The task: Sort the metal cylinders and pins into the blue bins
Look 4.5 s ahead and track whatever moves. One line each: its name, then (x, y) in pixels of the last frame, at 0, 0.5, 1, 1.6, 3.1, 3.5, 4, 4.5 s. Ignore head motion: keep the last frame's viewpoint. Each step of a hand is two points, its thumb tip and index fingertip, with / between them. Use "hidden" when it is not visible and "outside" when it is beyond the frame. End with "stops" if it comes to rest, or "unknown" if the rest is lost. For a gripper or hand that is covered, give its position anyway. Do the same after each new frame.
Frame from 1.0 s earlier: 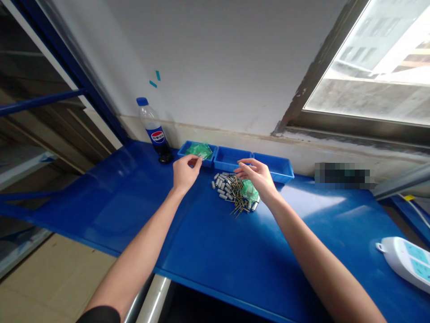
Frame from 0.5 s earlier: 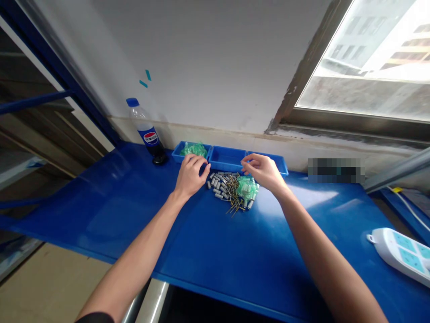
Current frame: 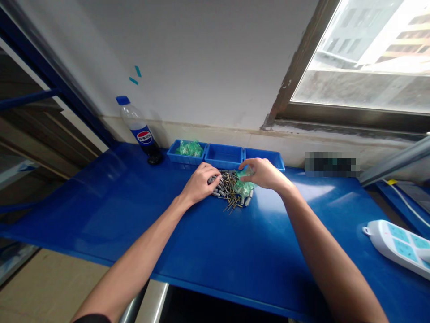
small green plastic bag: (244, 178) (229, 174) (194, 151) (191, 149) hidden hidden hidden hidden
small green plastic bag: hidden (243, 185) (243, 185) (244, 180) (194, 148) hidden hidden hidden
small green plastic bag: hidden hidden hidden hidden (242, 188) (242, 188) (241, 179) (221, 160)
left hand: (222, 177)/(223, 178) (224, 177)/(224, 182) (192, 151)/(191, 149) (209, 162)/(207, 154) (205, 161)/(205, 154) (213, 165)/(215, 160) (227, 177)/(229, 176) (215, 163)/(216, 161)
right hand: (240, 179)/(239, 170) (227, 170)/(226, 160) (234, 163)/(235, 161) (241, 180)/(235, 172) (233, 165)/(231, 160) (239, 180)/(238, 171) (239, 184)/(238, 173) (232, 168)/(232, 164)

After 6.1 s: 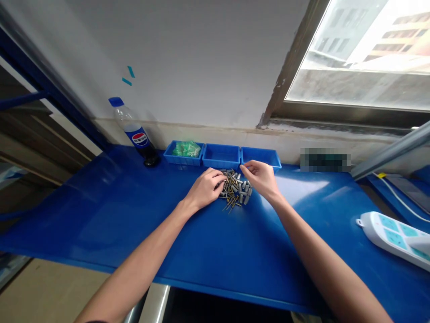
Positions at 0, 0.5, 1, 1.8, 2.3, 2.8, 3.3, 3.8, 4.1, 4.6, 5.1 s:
silver metal cylinder: hidden hidden (208, 174) (219, 168) (230, 176) (229, 153) stops
silver metal cylinder: hidden hidden hidden hidden hidden (205, 179) (209, 170) (229, 169) (234, 160) (229, 158) (229, 158)
silver metal cylinder: hidden hidden hidden hidden hidden hidden hidden hidden (210, 177) (220, 171) (226, 171)
left hand: (224, 182)/(230, 181) (215, 177)/(219, 171) (206, 176)/(211, 173) (217, 173)/(218, 167) (219, 179)/(222, 173) (206, 182)/(208, 178) (208, 174)/(210, 167) (217, 177)/(218, 174) (209, 179)/(213, 176) (223, 177)/(217, 171) (216, 173)/(217, 171)
right hand: (241, 167)/(243, 173) (244, 177)/(244, 180) (244, 179)/(242, 181) (240, 180)/(238, 174) (230, 177)/(231, 175) (232, 166)/(230, 164) (228, 173)/(225, 170) (227, 167)/(228, 168) (240, 158)/(238, 155) (225, 174)/(222, 172) (227, 173)/(226, 171)

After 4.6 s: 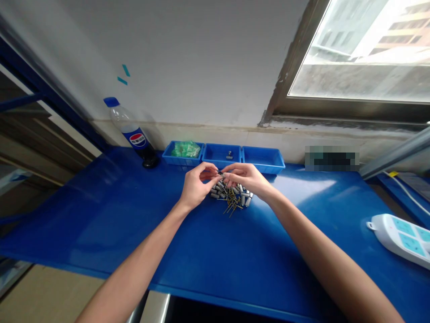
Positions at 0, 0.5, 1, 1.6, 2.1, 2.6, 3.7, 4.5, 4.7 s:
silver metal cylinder: (220, 172) (226, 172) (223, 156) (223, 156) hidden hidden hidden hidden hidden
silver metal cylinder: hidden hidden (210, 176) (223, 176) (229, 159) hidden hidden hidden hidden
silver metal cylinder: hidden hidden hidden hidden hidden hidden (209, 178) (221, 176) (222, 176)
left hand: (223, 178)/(217, 172) (216, 174)/(217, 171) (208, 179)/(213, 178) (223, 179)/(221, 173) (210, 180)/(219, 176) (212, 174)/(213, 170) (207, 180)/(214, 175) (223, 181)/(213, 157) (221, 180)/(216, 162)
right hand: (225, 175)/(222, 173) (227, 174)/(226, 172) (238, 164)/(236, 154) (223, 178)/(220, 175) (232, 168)/(230, 155) (231, 169)/(228, 165) (229, 170)/(226, 162) (223, 180)/(220, 176) (225, 178)/(221, 175)

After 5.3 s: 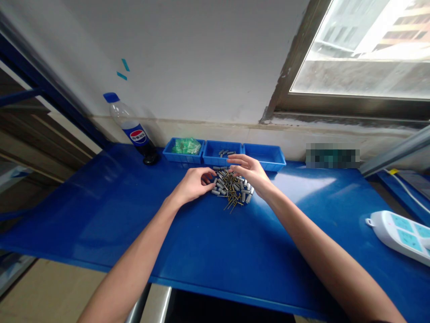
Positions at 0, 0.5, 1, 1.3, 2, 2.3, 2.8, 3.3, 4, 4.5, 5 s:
silver metal cylinder: hidden (215, 181) (209, 183) (221, 173) hidden hidden hidden hidden hidden hidden hidden
silver metal cylinder: hidden (214, 192) (214, 192) (214, 192) (215, 190) (214, 188) (221, 171) (233, 156) hidden hidden hidden
silver metal cylinder: hidden hidden hidden hidden hidden hidden hidden hidden (214, 173) (219, 172) (232, 156)
left hand: (216, 184)/(217, 178) (214, 189)/(216, 177) (211, 183)/(213, 177) (220, 175)/(216, 165) (214, 191)/(217, 190) (214, 188)/(214, 189) (221, 174)/(218, 172) (216, 180)/(222, 179) (212, 177)/(216, 173) (220, 171)/(217, 166) (216, 174)/(220, 170)
right hand: (231, 167)/(228, 158) (231, 167)/(227, 160) (230, 168)/(226, 161) (224, 174)/(221, 170) (233, 164)/(231, 156) (234, 165)/(231, 159) (224, 170)/(222, 170) (233, 161)/(232, 154) (232, 165)/(229, 162) (223, 174)/(222, 172) (233, 165)/(232, 155)

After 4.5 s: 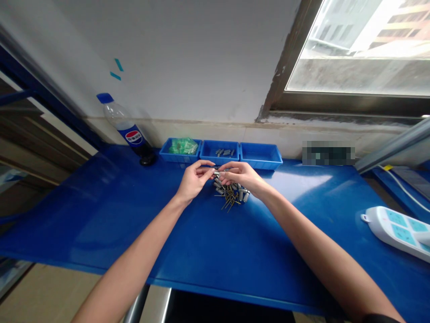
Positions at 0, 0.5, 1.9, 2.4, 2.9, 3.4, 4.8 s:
silver metal cylinder: (216, 171) (228, 155) hidden hidden hidden hidden hidden
left hand: (216, 170)/(214, 165) (213, 174)/(217, 170) (213, 175)/(216, 172) (204, 169)/(207, 165) (199, 179)/(204, 173) (213, 173)/(223, 167) (214, 180)/(212, 174)
right hand: (219, 174)/(219, 172) (229, 164)/(229, 155) (255, 150)/(252, 152) (237, 133)/(234, 136) (216, 132)/(214, 134) (235, 143)/(232, 147) (230, 169)/(230, 167)

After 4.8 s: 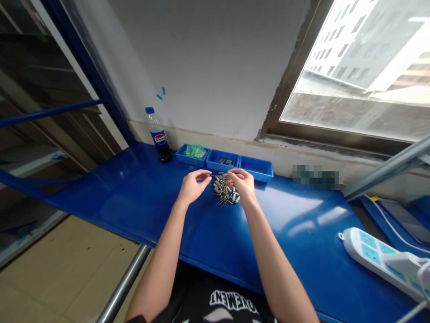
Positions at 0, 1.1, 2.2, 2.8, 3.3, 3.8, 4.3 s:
thin metal pin: (214, 175) (229, 180) (245, 175) hidden hidden hidden hidden
thin metal pin: hidden hidden (217, 194) (229, 182) (251, 171) hidden hidden
thin metal pin: hidden hidden hidden hidden hidden (219, 192) (229, 183)
left hand: (214, 179)/(214, 175) (226, 180)/(226, 182) (217, 196)/(217, 195) (230, 184)/(227, 182) (220, 204)/(221, 202) (218, 197)/(220, 196) (228, 191)/(228, 184)
right hand: (228, 173)/(229, 172) (230, 178)/(232, 178) (248, 174)/(248, 171) (231, 181)/(231, 181) (253, 172)/(256, 167) (246, 174)/(246, 173) (231, 187)/(229, 186)

